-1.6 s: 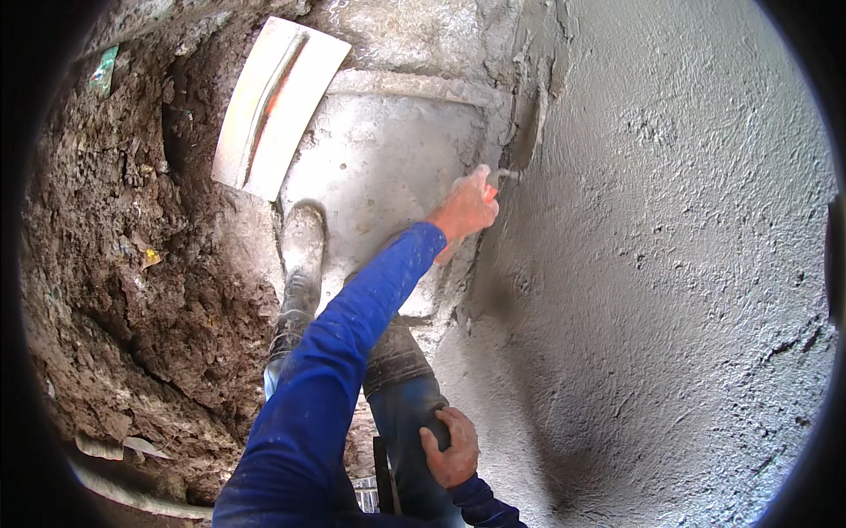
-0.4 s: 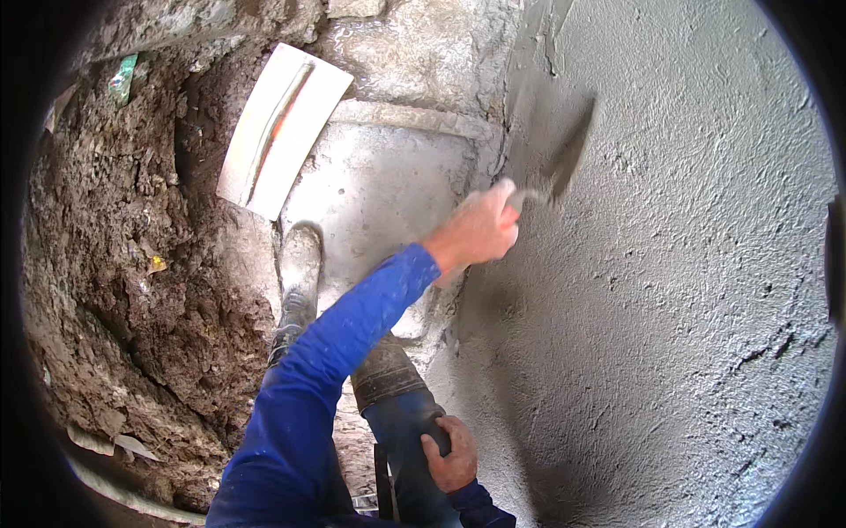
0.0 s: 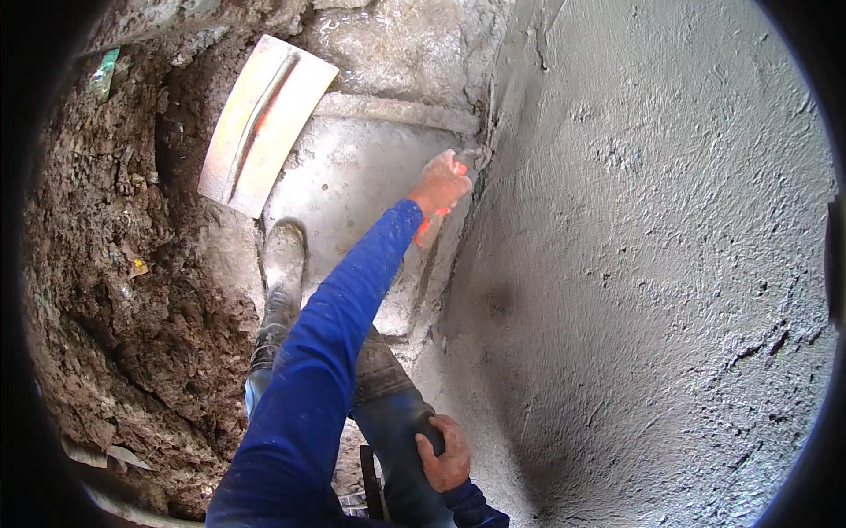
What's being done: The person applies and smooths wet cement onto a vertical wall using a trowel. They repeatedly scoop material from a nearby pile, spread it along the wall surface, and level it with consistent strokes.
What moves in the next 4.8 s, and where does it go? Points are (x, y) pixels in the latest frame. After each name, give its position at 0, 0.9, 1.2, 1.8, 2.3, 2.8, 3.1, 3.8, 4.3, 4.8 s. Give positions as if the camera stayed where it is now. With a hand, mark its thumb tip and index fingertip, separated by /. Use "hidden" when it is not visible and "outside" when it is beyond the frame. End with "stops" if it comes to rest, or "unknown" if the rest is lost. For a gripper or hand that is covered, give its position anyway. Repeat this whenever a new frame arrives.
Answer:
pointed trowel with orange handle: (468, 153) (460, 189) (462, 189) (479, 157) (502, 170) (490, 107) (522, 72) (509, 65) (497, 131) (542, 195)
left hand: (465, 184)/(457, 169) (449, 218)/(436, 192) (446, 216)/(436, 185) (476, 188)/(468, 178) (483, 203)/(475, 188) (486, 139)/(478, 124) (516, 108)/(506, 103) (497, 91)/(488, 82) (487, 170)/(473, 143) (520, 228)/(513, 210)

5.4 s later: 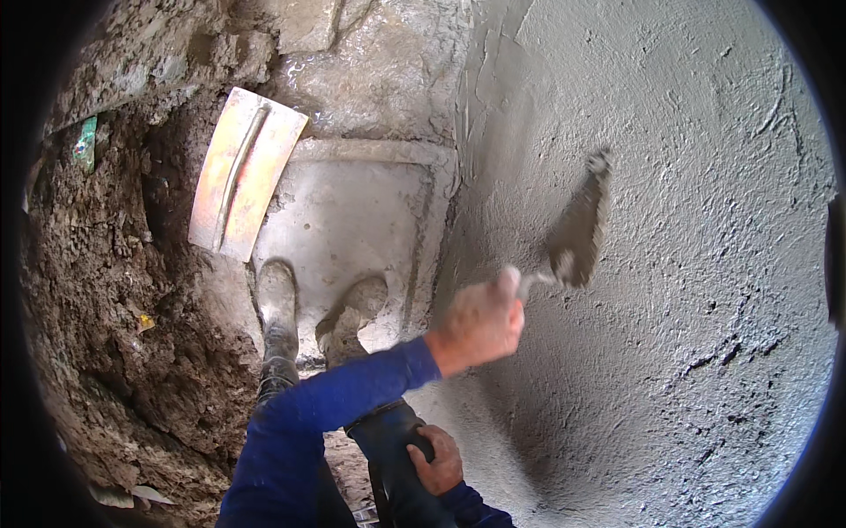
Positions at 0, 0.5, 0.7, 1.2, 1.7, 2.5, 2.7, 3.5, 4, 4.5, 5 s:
pointed trowel with orange handle: (543, 276) (450, 120) (469, 87) (516, 118) (619, 207) (730, 165) (800, 158) (722, 261) (752, 405) (586, 524) (183, 388)
left hand: (514, 302)/(508, 283) (453, 155)/(447, 146) (473, 115)/(468, 112) (502, 165)/(489, 142) (588, 278)/(583, 234) (709, 242)/(692, 207) (772, 243)/(765, 202) (694, 322)/(686, 281) (711, 460)/(716, 433) outside/(561, 527) (178, 415)/(169, 391)
right hand: (412, 448)/(424, 432) (419, 447)/(432, 430) (421, 446)/(435, 430) (415, 443)/(427, 426) (388, 439)/(398, 422) (377, 431)/(387, 414) (374, 431)/(384, 415) (374, 434)/(384, 416) (368, 428)/(377, 412) (360, 426)/(374, 410) (387, 493)/(390, 483)

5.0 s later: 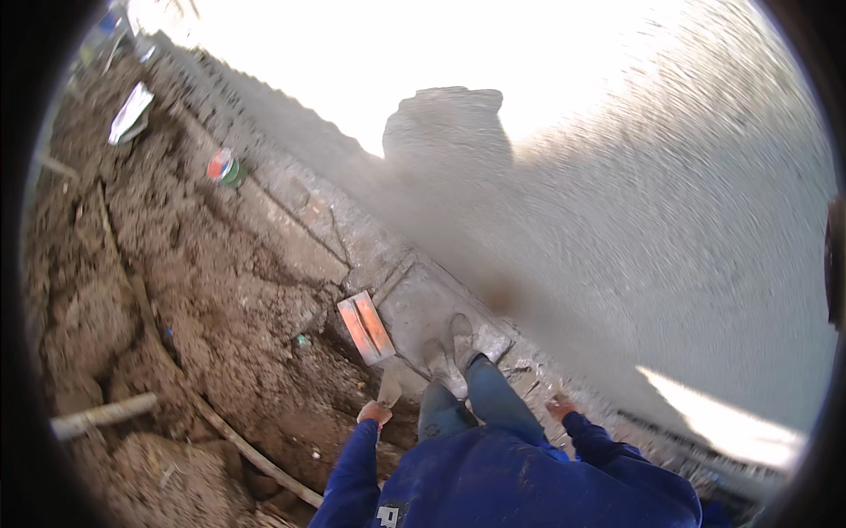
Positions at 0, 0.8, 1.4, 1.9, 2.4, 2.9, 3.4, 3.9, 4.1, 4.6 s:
pointed trowel with orange handle: (385, 400) (366, 380) (421, 385) (561, 406) (555, 394) (483, 400) (441, 390) (465, 394) (483, 392) (553, 391)
rectangular orange plastering float: (366, 327) (366, 327) (366, 327) (366, 327) (366, 327) (366, 327) (363, 322) (377, 365) (386, 435) (407, 515)
left hand: (386, 413)/(381, 411) (370, 390)/(365, 390) (433, 393)/(429, 393) (572, 417)/(561, 414) (515, 414)/(505, 412) (409, 371)/(407, 372) (366, 329)/(355, 323) (390, 375)/(381, 376) (400, 442)/(391, 446) (407, 514)/(401, 520)
right hand: (542, 405)/(546, 401) (562, 451)/(563, 453) (573, 409)/(573, 403) (567, 406)/(553, 417) (559, 403)/(558, 404) (480, 405)/(484, 406) (437, 414)/(442, 412) (461, 405)/(464, 407) (485, 407)/(488, 404) (559, 407)/(558, 401)

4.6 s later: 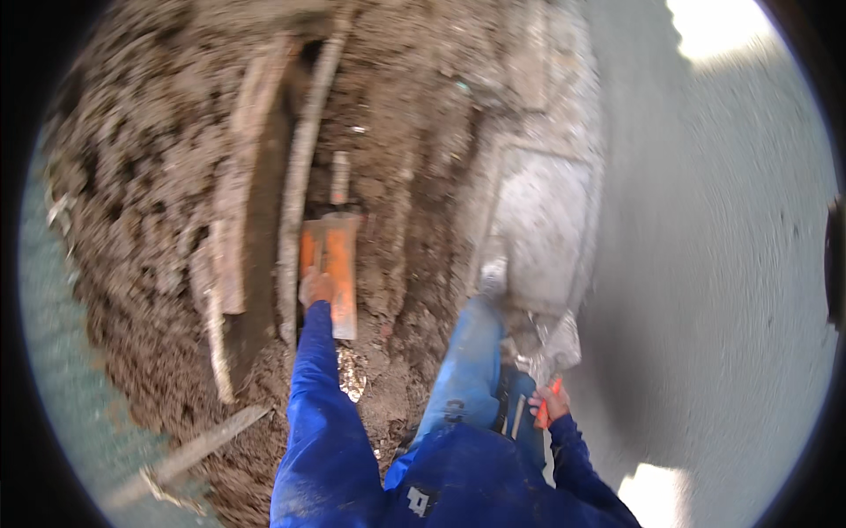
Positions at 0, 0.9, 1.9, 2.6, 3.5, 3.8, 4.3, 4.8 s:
pointed trowel with orange handle: (555, 371) (536, 402) (529, 396) (534, 334) (571, 364) (574, 357) (587, 337) (593, 306)
square rimmed mortar board: (542, 227) (529, 255) (530, 242) (511, 214) (522, 194) (537, 195) (523, 153) (505, 133)
left hand: (328, 278)/(316, 276) (547, 318)/(551, 312) (540, 333)/(547, 320) (545, 281)/(556, 267) (544, 231)/(562, 217) (550, 235)/(567, 221) (546, 151)/(553, 126) (539, 89)/(518, 75)
right hand: (540, 389)/(543, 386) (513, 415)/(516, 414) (514, 406)/(513, 408) (543, 332)/(525, 328) (570, 370)/(557, 373) (577, 364)/(560, 365) (587, 344)/(569, 348) (593, 312)/(575, 318)

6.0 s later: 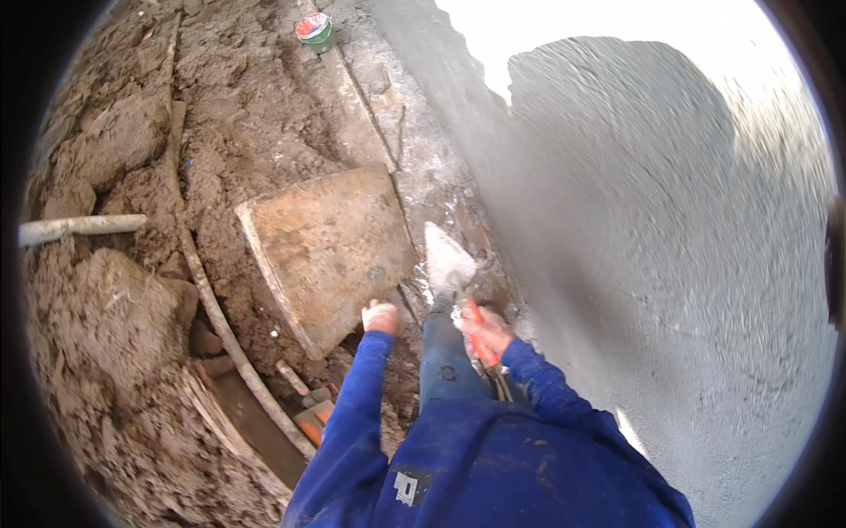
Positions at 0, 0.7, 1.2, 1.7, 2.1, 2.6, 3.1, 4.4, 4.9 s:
pointed trowel with orange handle: (459, 290) (466, 392) (487, 413) (485, 439) (479, 441) (491, 411) (514, 457) (491, 343) (512, 315)
square rimmed mortar board: (330, 251) (446, 344) stops
left hand: (401, 293)/(393, 286) (471, 413)/(464, 408) (489, 431)/(483, 429) (404, 442)/(401, 429) (460, 437)/(451, 430) (494, 421)/(489, 420) (516, 471)/(515, 467) (493, 354)/(483, 349) (519, 321)/(512, 316)
right hand: (458, 324)/(462, 316) (496, 434)/(496, 415) (506, 430)/(495, 430) (481, 445)/(478, 447) (471, 455)/(471, 449) (513, 457)/(517, 451) (536, 488)/(538, 483) (549, 431)/(553, 425) (549, 403)/(557, 395)

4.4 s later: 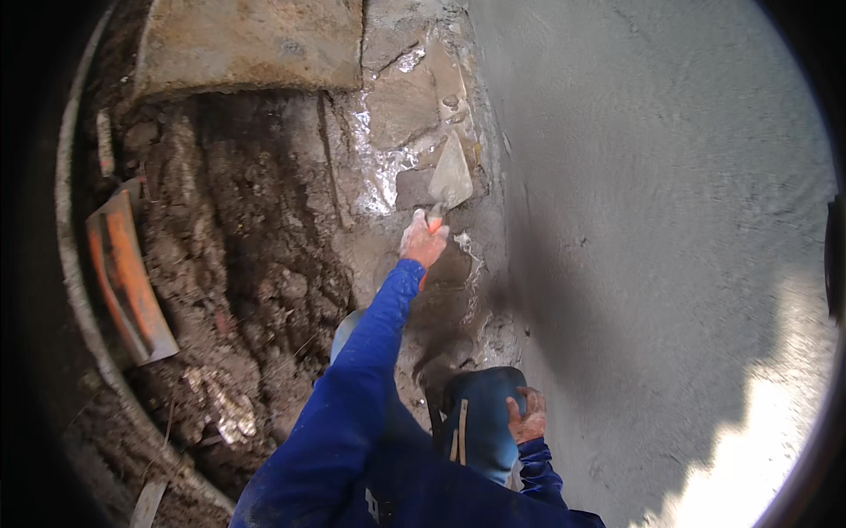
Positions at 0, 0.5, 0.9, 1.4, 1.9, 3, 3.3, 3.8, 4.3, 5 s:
pointed trowel with orange handle: (440, 207) (479, 209) (486, 208) (483, 205) (496, 210) (486, 221) (484, 181) (501, 203) (507, 207) (508, 226)
left hand: (441, 226)/(424, 216) (489, 218)/(478, 214) (489, 217)/(484, 214) (487, 221)/(487, 224) (499, 224)/(497, 225) (493, 235)/(482, 219) (489, 196)/(483, 193) (499, 224)/(497, 221) (509, 228)/(506, 224) (517, 244)/(513, 242)
right hand: (511, 400)/(521, 390) (517, 352)/(532, 340) (521, 347)/(536, 335) (515, 342)/(527, 331) (516, 345)/(530, 332) (519, 343)/(531, 333) (520, 349)/(533, 338) (514, 333)/(528, 322) stops

